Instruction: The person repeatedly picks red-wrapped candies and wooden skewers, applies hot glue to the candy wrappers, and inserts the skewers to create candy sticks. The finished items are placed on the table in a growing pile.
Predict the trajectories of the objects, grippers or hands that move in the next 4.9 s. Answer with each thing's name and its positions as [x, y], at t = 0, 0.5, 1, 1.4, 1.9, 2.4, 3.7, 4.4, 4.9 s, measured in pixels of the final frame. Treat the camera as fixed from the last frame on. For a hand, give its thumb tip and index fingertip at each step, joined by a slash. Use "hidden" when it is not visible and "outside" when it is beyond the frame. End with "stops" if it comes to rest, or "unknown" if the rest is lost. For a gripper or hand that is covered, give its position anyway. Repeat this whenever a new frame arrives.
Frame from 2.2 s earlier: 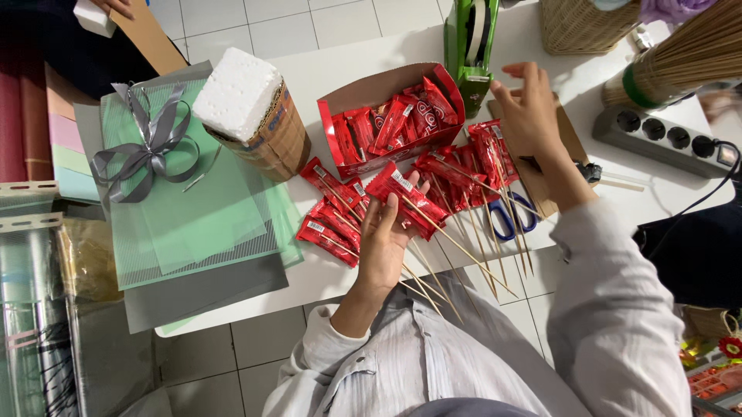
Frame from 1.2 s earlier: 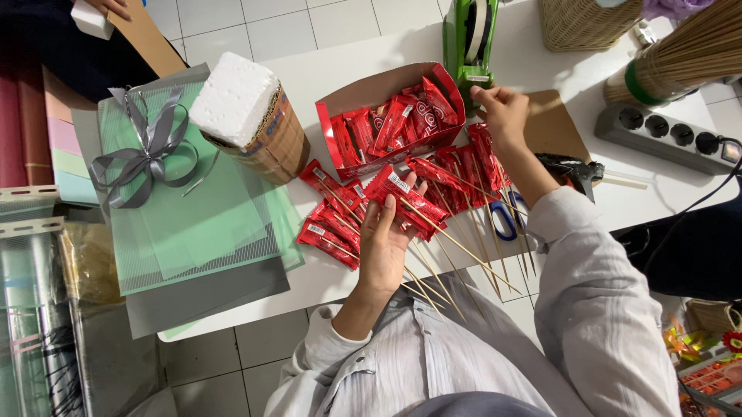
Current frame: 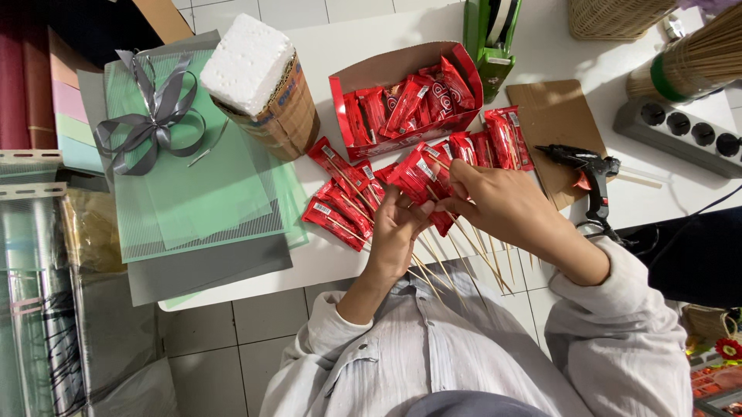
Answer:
red candy on a skewer: [420, 190] [381, 185] [343, 172] [356, 177] stops
red-wrapped candy bar: hidden hidden hidden hidden hidden hidden [310, 166] [317, 211] [338, 218]
red candy on a skewer: hidden hidden hidden hidden hidden hidden [423, 192] [423, 192] [392, 145]
left hand: [427, 207]/[417, 186] [383, 190]/[365, 165] [357, 177]/[316, 156] [381, 179]/[340, 155] [467, 233]/[466, 229] [418, 133]/[418, 121] [319, 169]/[314, 156] [337, 216]/[309, 206] [357, 221]/[341, 209]
right hand: [446, 206]/[467, 194] [481, 173]/[502, 167] [537, 156]/[538, 145] [537, 158]/[532, 152] [472, 224]/[463, 228] [532, 167]/[523, 150] [502, 213]/[499, 209] [423, 241]/[424, 239] [463, 234]/[461, 231]

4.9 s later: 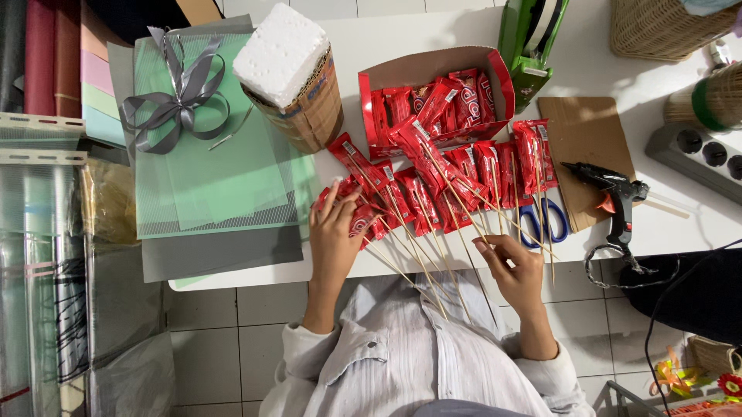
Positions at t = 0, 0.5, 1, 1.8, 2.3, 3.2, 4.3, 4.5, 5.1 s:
red-wrapped candy bar: [354, 218] [353, 213] [358, 197] [415, 227] [442, 221] [436, 210] [430, 219] stops
red candy on a skewer: [420, 151] [437, 142] [462, 120] [481, 118] [494, 119] [513, 117] [469, 171] [435, 176] [443, 178]
red candy on a skewer: [454, 183] [454, 183] [454, 183] [454, 183] [468, 173] [434, 167] hidden hidden hidden
left hand: [373, 222]/[358, 209] [363, 216]/[351, 203] [365, 203]/[362, 184] [418, 237]/[423, 216] [442, 231]/[446, 208] [435, 219]/[442, 198] [422, 228]/[433, 208] [428, 231]/[439, 210] [430, 233]/[438, 213]
right hand: [480, 246]/[479, 244] [490, 245]/[488, 240] [502, 240]/[502, 236] [513, 242]/[513, 238] [522, 245]/[520, 242] [532, 247]/[529, 243] [500, 267]/[494, 265] [472, 269]/[469, 264] [477, 249]/[479, 246]

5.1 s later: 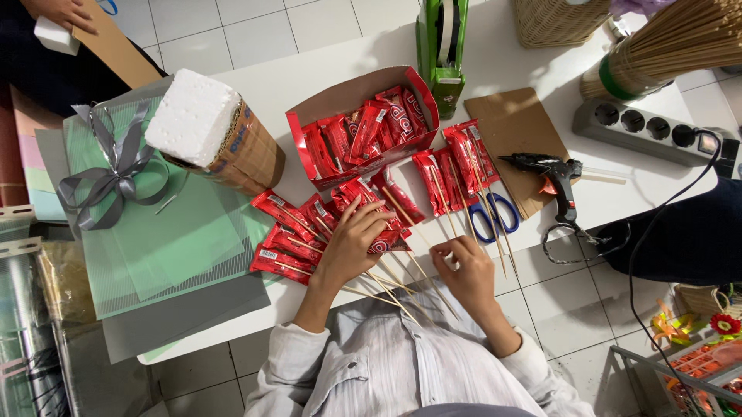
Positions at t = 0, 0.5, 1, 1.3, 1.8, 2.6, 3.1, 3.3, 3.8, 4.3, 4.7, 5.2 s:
red-wrapped candy bar: [381, 240] [386, 241] [371, 254] [366, 260] [358, 260] [416, 240] [461, 240] [473, 230] [460, 209] [460, 197] stops
black hot glue gun: [551, 169] [551, 169] [551, 169] [551, 169] [551, 169] [551, 169] [551, 169] [551, 169] [551, 169] [596, 160] [570, 246] [534, 247]
red candy on a skewer: [432, 182] [431, 182] [419, 187] [419, 187] [419, 187] hidden hidden hidden hidden hidden hidden hidden
left hand: [386, 249]/[388, 230] [384, 251]/[387, 234] [387, 254]/[377, 246] [389, 252]/[369, 253] [396, 268]/[375, 268] [424, 246]/[418, 234] [452, 270]/[455, 230] [442, 237]/[437, 208] [443, 194]/[450, 173] [434, 176]/[450, 160] stops
right hand: [435, 255]/[435, 252] [453, 240]/[457, 231] [463, 233]/[471, 224] [464, 229]/[465, 231] [480, 218]/[483, 216] [489, 218]/[491, 211] [486, 238]/[494, 232] [510, 235]/[513, 233] [574, 194]/[597, 185] [578, 196]/[601, 184] [546, 256]/[555, 232] [520, 254]/[532, 255]

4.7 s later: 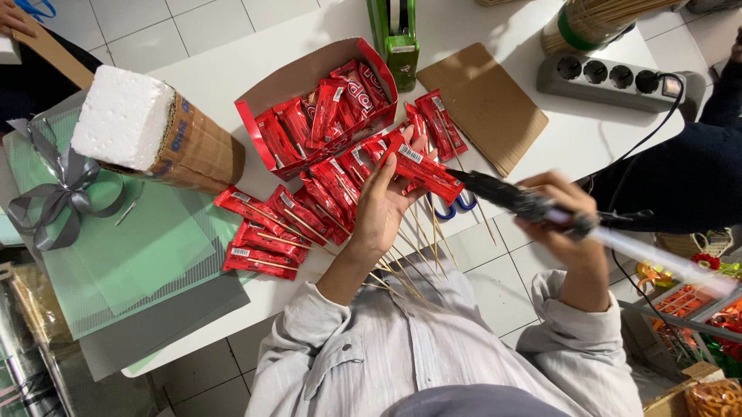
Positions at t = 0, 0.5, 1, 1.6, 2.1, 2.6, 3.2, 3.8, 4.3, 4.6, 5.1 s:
red-wrapped candy bar: [424, 169] [422, 168] [418, 166] [420, 168] [428, 178] [441, 189] [433, 186] [422, 174] [369, 176] [346, 180] [314, 191]
black hot glue gun: [539, 208] [504, 214] [525, 216] [558, 151] [532, 135] stops
wooden skewer: hidden hidden hidden hidden hidden hidden [690, 113] [529, 130] [420, 183] [405, 186] [384, 198]
left hand: [393, 151]/[409, 132] [393, 154]/[412, 135] [384, 148]/[404, 132] [382, 145]/[399, 128] [398, 161]/[411, 139] [408, 170]/[422, 146] [400, 168]/[413, 145] [383, 154]/[400, 138] [322, 162]/[335, 144] [304, 175]/[314, 149] [270, 192]/[280, 161]
right hand: [517, 221]/[524, 197] [490, 223]/[503, 223] [506, 225]/[522, 228] [538, 168]/[549, 181] [570, 120]/[574, 133] outside outside [559, 149]/[558, 143] [447, 188]/[439, 183] [426, 190]/[418, 186] [414, 125]/[414, 113]

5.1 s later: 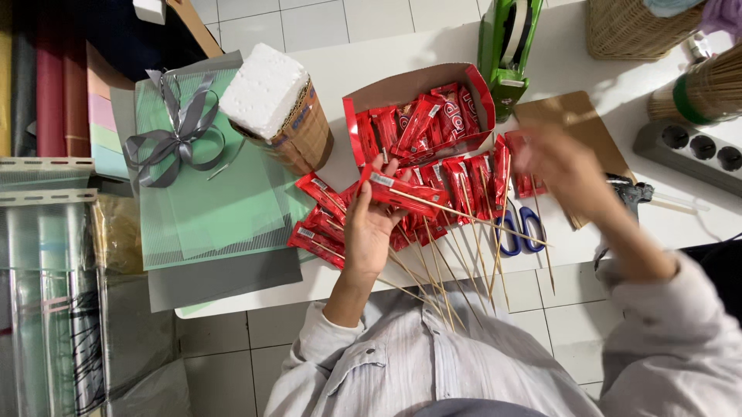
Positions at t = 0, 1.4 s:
red-wrapped candy bar: [403, 193] [392, 206]
wooden skewer: [470, 217] [433, 234]
left hand: [367, 184]/[379, 158] [361, 201]/[371, 166]
right hand: [517, 155]/[516, 144] [518, 119]/[507, 124]

